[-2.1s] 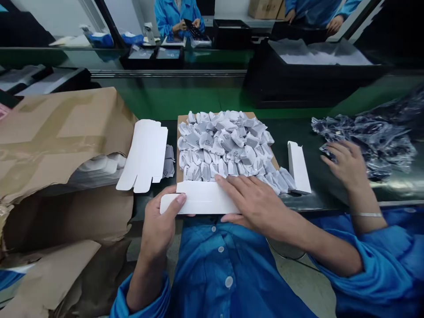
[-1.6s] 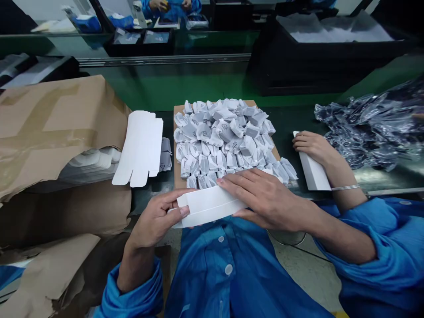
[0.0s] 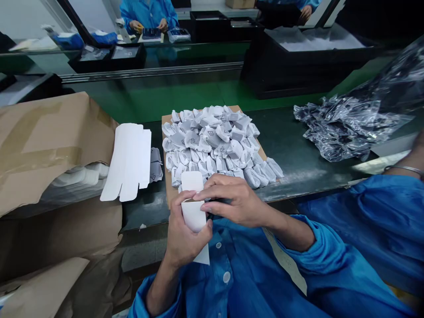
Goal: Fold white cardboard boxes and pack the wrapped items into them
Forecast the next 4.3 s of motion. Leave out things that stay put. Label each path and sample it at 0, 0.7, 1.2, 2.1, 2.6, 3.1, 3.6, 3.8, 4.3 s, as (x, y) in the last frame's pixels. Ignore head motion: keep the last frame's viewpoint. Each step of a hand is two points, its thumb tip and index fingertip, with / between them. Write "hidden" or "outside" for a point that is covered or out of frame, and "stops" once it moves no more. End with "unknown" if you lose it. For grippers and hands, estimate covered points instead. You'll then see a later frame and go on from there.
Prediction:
white cardboard box: (194, 215) (199, 216) (199, 219) (159, 208) (173, 201) (174, 208) (183, 218) (178, 220) (167, 219)
small wrapped item: hidden hidden hidden hidden (205, 139) (201, 182) (213, 195) (201, 192) (190, 198)
left hand: (205, 216)/(192, 194) (212, 216)/(179, 194) (209, 218)/(184, 188) (176, 221)/(146, 195) (182, 211)/(153, 185) (181, 210)/(197, 199) (195, 217)/(216, 208) (188, 214)/(213, 207) (185, 215)/(188, 210)
right hand: (203, 202)/(197, 198) (195, 200)/(196, 196) (200, 211)/(197, 209) (190, 225)/(175, 206) (216, 132)/(215, 139) (205, 185)/(202, 174) (215, 191)/(211, 191) (200, 193)/(195, 189) (189, 200)/(186, 195)

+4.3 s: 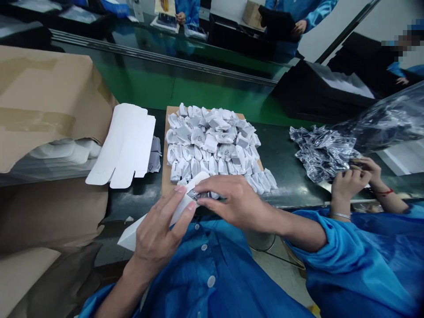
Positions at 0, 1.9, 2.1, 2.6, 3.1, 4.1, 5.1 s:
white cardboard box: (166, 215) (294, 170) (297, 185) (297, 185) hidden hidden hidden
white cardboard box: (124, 146) (125, 133) (120, 131) (208, 207) (205, 209) (194, 217) (198, 222)
left hand: (183, 213)/(193, 208) (130, 158)/(125, 149) (105, 153)/(99, 141) (164, 203)/(163, 195) (167, 198)/(170, 199) (201, 214)/(195, 200) (202, 217)/(196, 183)
right hand: (197, 198)/(194, 191) (302, 148)/(298, 149) (266, 148)/(260, 139) (226, 204)/(219, 206) (219, 211)/(206, 195) (228, 168)/(215, 172) (207, 219)/(194, 211)

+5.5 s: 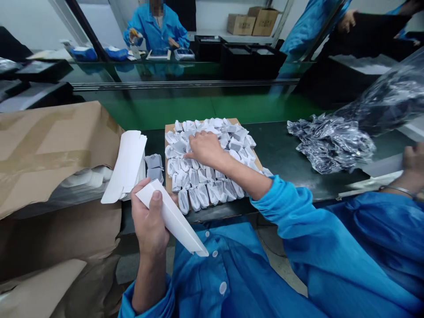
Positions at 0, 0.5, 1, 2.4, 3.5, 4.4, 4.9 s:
white cardboard box: (172, 218) (168, 177) (178, 182) (180, 205) (297, 162) (291, 168) (291, 168)
white cardboard box: (125, 165) (125, 165) (125, 165) (125, 165) (126, 155) (188, 188) (202, 225)
small wrapped item: hidden (220, 162) (222, 167) (198, 196) hidden hidden hidden
left hand: (160, 189)/(149, 181) (152, 157)/(139, 163) (193, 194)/(204, 176) (198, 208)/(204, 195) (134, 171)/(128, 164) (156, 218)/(88, 190) (176, 225)/(176, 221)
right hand: (188, 153)/(192, 143) (230, 166)/(220, 162) (230, 175)/(225, 165) (209, 207)/(197, 177) (305, 136)/(300, 131) (196, 196)/(193, 195) (212, 231)/(202, 210)

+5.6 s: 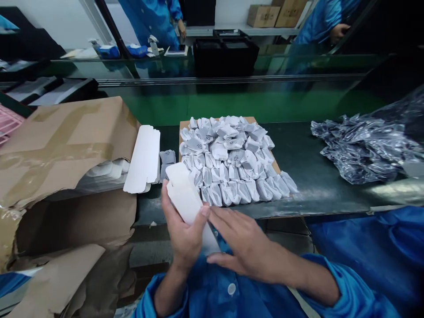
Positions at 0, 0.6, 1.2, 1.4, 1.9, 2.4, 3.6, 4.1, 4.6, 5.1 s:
white cardboard box: (189, 203) (206, 223) (197, 222) (195, 223) (157, 227) (148, 248) (179, 217) (184, 213) hidden hidden
flat white box blank: (142, 159) (142, 159) (142, 159) (142, 159) (142, 159) (159, 149) (168, 157) stops
small wrapped item: (166, 171) (166, 171) (166, 171) (166, 171) (166, 171) hidden (200, 194) hidden hidden hidden
left hand: (206, 204)/(166, 183) (209, 223)/(200, 202) (207, 220)/(184, 187) (205, 221)/(182, 189) (152, 229)/(90, 213) (166, 258)/(148, 236) (189, 213)/(207, 206) (190, 214)/(193, 211) (161, 164)/(140, 149) (158, 160)/(140, 152)
right hand: (206, 247)/(204, 207) (213, 174)/(212, 185) (198, 210)/(194, 209) (197, 222)/(190, 212) (192, 245)/(175, 217) (161, 178)/(165, 184) (197, 190)/(199, 182) (199, 218)/(184, 200) unknown

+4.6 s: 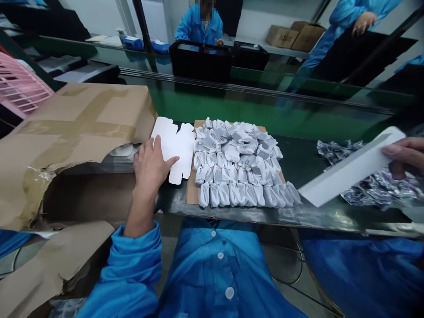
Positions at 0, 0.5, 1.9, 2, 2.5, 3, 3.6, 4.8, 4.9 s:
white cardboard box: (161, 141) (160, 142) (236, 225) (234, 227) (212, 215) (212, 230) (225, 222) (193, 197) (194, 198)
left hand: (177, 157)/(160, 139) (174, 152)/(158, 142) (194, 214)/(196, 214) (191, 216)/(192, 213) (221, 215)/(196, 189) (219, 234)/(209, 212) (225, 225)/(201, 186) (197, 204)/(187, 181) (198, 203)/(181, 177)

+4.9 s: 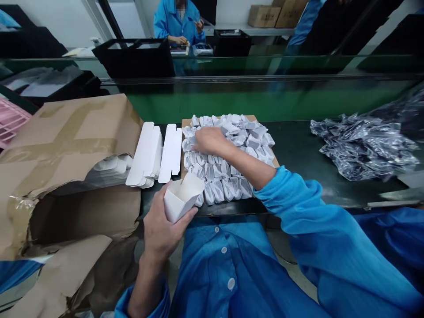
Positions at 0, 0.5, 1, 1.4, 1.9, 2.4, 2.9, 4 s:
white cardboard box: (180, 201) (189, 194) (199, 209) (194, 203) (189, 207) (198, 203) (200, 194) (195, 212)
small wrapped item: hidden (212, 167) (228, 200) (202, 186) (206, 188) hidden hidden hidden
left hand: (189, 204)/(168, 180) (197, 203)/(196, 185) (205, 216)/(223, 214) (198, 207)/(209, 197) (204, 201)/(198, 184) (209, 203)/(200, 189) (203, 199)/(192, 189) (210, 215)/(220, 210)

